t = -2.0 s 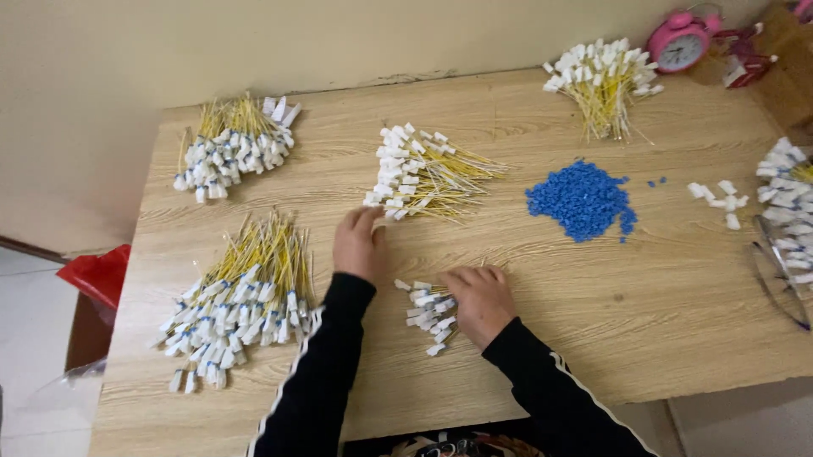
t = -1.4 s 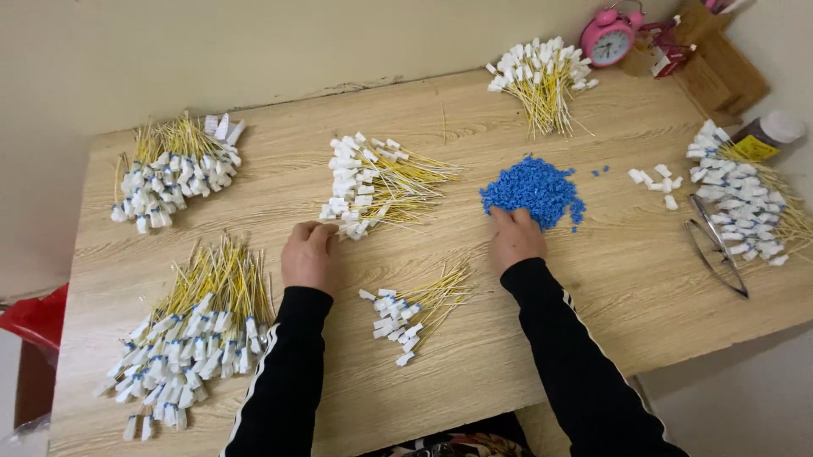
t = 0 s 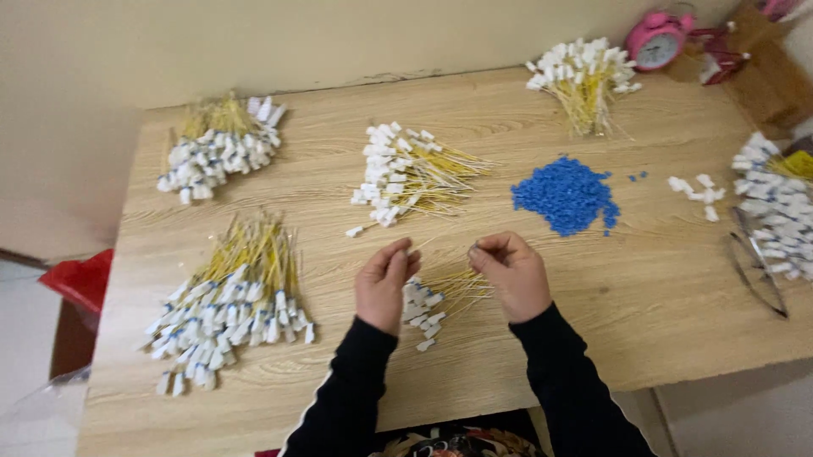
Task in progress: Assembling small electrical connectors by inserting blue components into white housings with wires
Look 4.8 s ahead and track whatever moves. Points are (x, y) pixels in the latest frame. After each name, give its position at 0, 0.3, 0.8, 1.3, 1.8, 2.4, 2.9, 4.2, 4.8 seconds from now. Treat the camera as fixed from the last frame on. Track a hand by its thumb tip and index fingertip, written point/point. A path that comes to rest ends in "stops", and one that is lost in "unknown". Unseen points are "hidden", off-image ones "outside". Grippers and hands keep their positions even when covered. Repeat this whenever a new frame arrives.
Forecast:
white connector with yellow wires: (409, 255) (425, 255) (428, 260) (427, 258) (431, 263) (418, 250) (404, 266) stops
white connector with yellow wires: (354, 231) (354, 231) (354, 231) (354, 231) (354, 231) (354, 231) (354, 231) (418, 250) (432, 255)
small blue insert: (475, 248) (432, 251) (434, 253) (431, 256) (435, 259) (422, 249) hidden hidden hidden
left hand: (403, 254)/(407, 241) (423, 262)/(418, 241) (432, 267)/(421, 247) (427, 265)/(418, 246) (433, 268)/(425, 249) (419, 254)/(416, 231) (390, 251)/(388, 232) (417, 259)/(415, 243) (432, 264)/(428, 246)
right hand: (472, 253)/(479, 247) (434, 256)/(435, 247) (439, 254)/(437, 244) (439, 265)/(430, 248) (444, 270)/(435, 253) (507, 210)/(514, 213) (517, 206)/(524, 213) (440, 247)/(437, 240) (444, 261)/(434, 242)

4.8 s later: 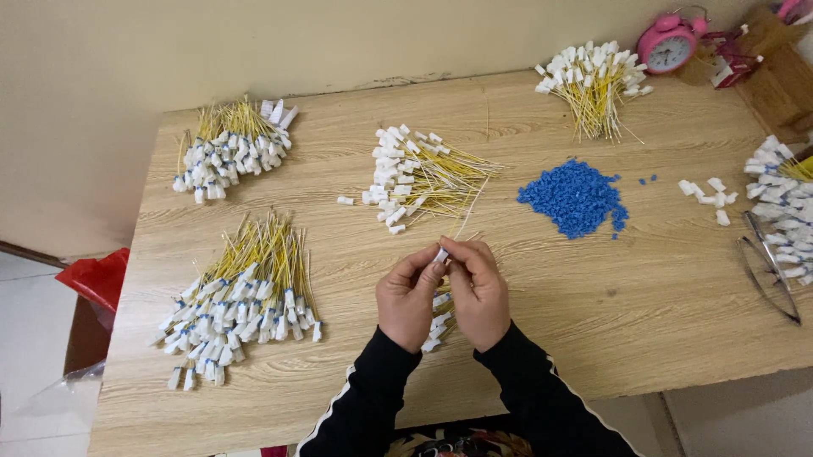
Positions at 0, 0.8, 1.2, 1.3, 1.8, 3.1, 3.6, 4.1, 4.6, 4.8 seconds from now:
white connector with yellow wires: (441, 255) (415, 269) (410, 259) (410, 259) (410, 259) (410, 259) hidden hidden hidden hidden
white connector with yellow wires: (396, 228) (396, 228) (396, 228) (396, 228) (399, 224) (399, 230) (411, 257) (436, 269) (445, 279) (445, 274)
small blue insert: hidden hidden hidden hidden hidden hidden (495, 250) (444, 268) stops
left hand: (441, 264)/(437, 247) (426, 277)/(428, 263) (393, 247)/(392, 230) (395, 246)/(394, 227) (396, 247)/(396, 228) (399, 240)/(393, 232) (411, 255)/(410, 246) (435, 277)/(439, 264) (452, 288)/(452, 266) (444, 284)/(448, 264)
right hand: (453, 261)/(443, 242) (527, 212)/(528, 204) (525, 213)/(519, 205) (528, 214)/(524, 206) (513, 219)/(518, 213) (525, 230)/(534, 232) (500, 253)/(495, 244) (446, 271)/(447, 264) (452, 271)/(448, 265) (458, 273)/(450, 264)

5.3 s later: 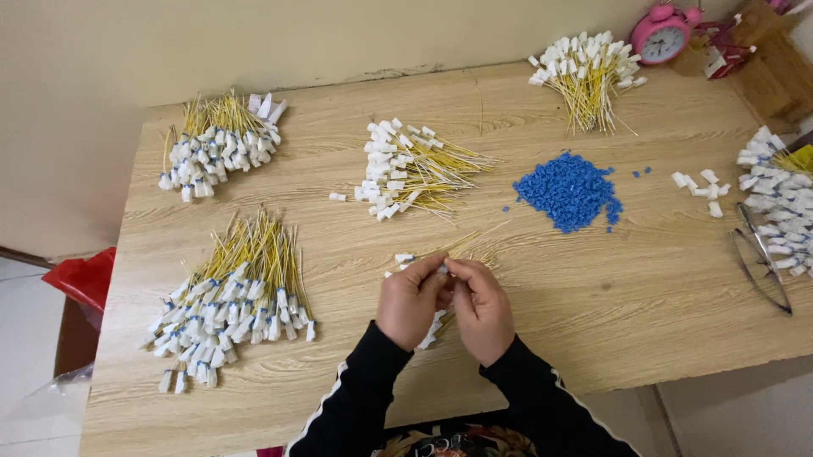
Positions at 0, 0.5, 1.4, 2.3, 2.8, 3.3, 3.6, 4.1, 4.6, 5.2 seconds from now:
white connector with yellow wires: (443, 268) (418, 258) hidden hidden hidden hidden hidden hidden hidden hidden
white connector with yellow wires: hidden hidden (377, 197) (430, 254) (438, 258) stops
small blue insert: (506, 208) hidden hidden (443, 244) (448, 253) (454, 255) (449, 255) stops
left hand: (443, 275)/(448, 258) (421, 258)/(422, 243) (382, 212)/(378, 198) (422, 258)/(425, 245) (437, 268)/(432, 253) (439, 268)/(433, 254) (435, 267)/(432, 253) (441, 274)/(439, 260) stops
right hand: (460, 280)/(446, 259) (504, 208)/(514, 200) (507, 219)/(516, 220) (445, 250)/(444, 240) (448, 255)/(447, 241) (455, 259)/(454, 246) (453, 260)/(451, 248) (450, 259)/(450, 249) (448, 269)/(447, 250) (447, 267)/(446, 252)

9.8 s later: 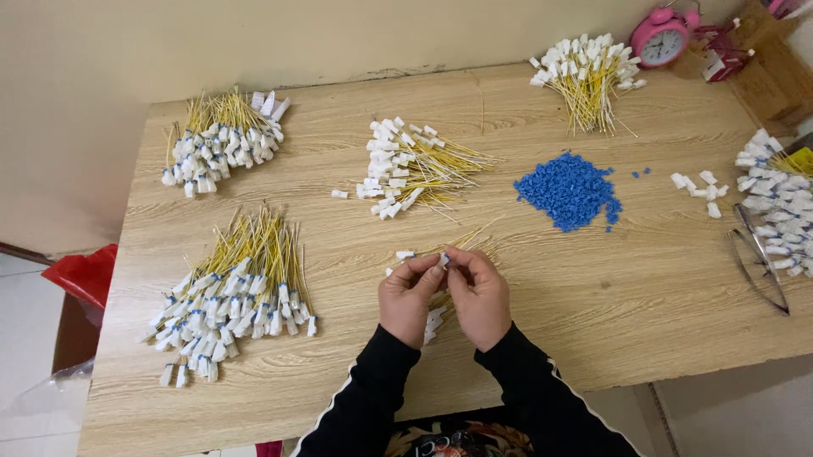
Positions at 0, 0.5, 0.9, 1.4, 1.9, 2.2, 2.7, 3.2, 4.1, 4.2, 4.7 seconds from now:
white connector with yellow wires: (443, 259) (440, 260) (439, 259) (447, 265) (446, 278) (440, 275) (428, 274) hidden hidden hidden hidden
white connector with yellow wires: (339, 193) (339, 193) (339, 193) (339, 193) (339, 193) (339, 193) (339, 193) (339, 193) (335, 220) (331, 232) (417, 263)
small blue insert: (447, 256) (445, 257) (443, 256) (451, 262) (451, 278) (444, 275) hidden hidden hidden hidden hidden
left hand: (441, 266)/(439, 256) (435, 267)/(435, 257) (431, 265)/(432, 256) (440, 270)/(440, 262) (439, 281)/(439, 270) (435, 279)/(433, 268) (426, 277)/(428, 267) (384, 239)/(389, 226) (336, 229)/(337, 216) (328, 235)/(330, 224) (412, 274)/(410, 258)
right hand: (451, 269)/(446, 248) (453, 268)/(444, 249) (455, 268)/(445, 248) (463, 279)/(454, 255) (464, 293)/(455, 266) (457, 299)/(447, 270) (509, 225)/(509, 216) (516, 211)/(514, 203) (507, 210)/(516, 212) (510, 212)/(519, 214) (453, 264)/(456, 255)

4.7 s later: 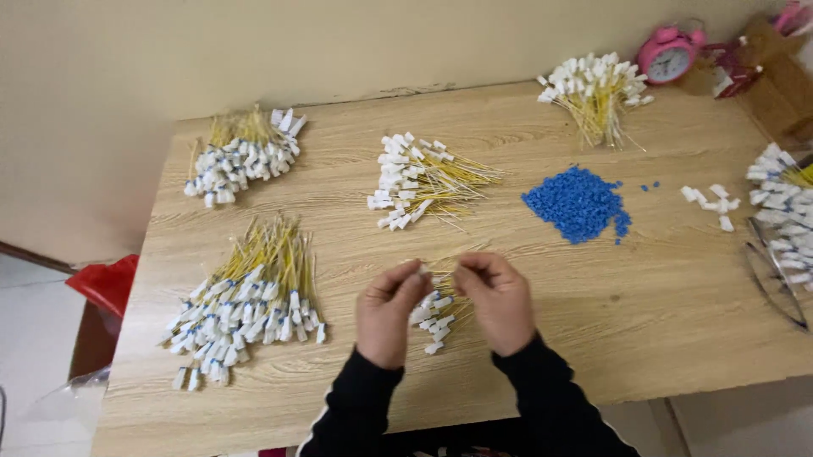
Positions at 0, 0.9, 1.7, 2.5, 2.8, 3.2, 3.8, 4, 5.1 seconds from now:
white connector with yellow wires: (424, 270) (441, 278) (435, 266) (416, 261) stops
white connector with yellow wires: hidden hidden hidden (397, 222) (403, 221) (407, 220) (396, 227) (391, 235) (429, 277)
small blue insert: (456, 264) (447, 273) (438, 266) hidden hidden hidden hidden hidden hidden
small blue insert: hidden hidden hidden (537, 229) (537, 234) (518, 238) (484, 244) (459, 249) (433, 267)
left hand: (419, 280)/(418, 265) (439, 286)/(432, 274) (436, 268)/(431, 257) (415, 250)/(414, 238) (404, 234)/(403, 215) (411, 230)/(402, 215) (398, 234)/(393, 225) (394, 242)/(392, 236) (434, 287)/(430, 267)
right hand: (459, 270)/(462, 262) (455, 270)/(445, 264) (448, 274)/(441, 258) (544, 234)/(540, 223) (541, 239)/(546, 235) (534, 235)/(541, 240) (484, 252)/(487, 242) (460, 255)/(461, 245) (438, 268)/(437, 261)

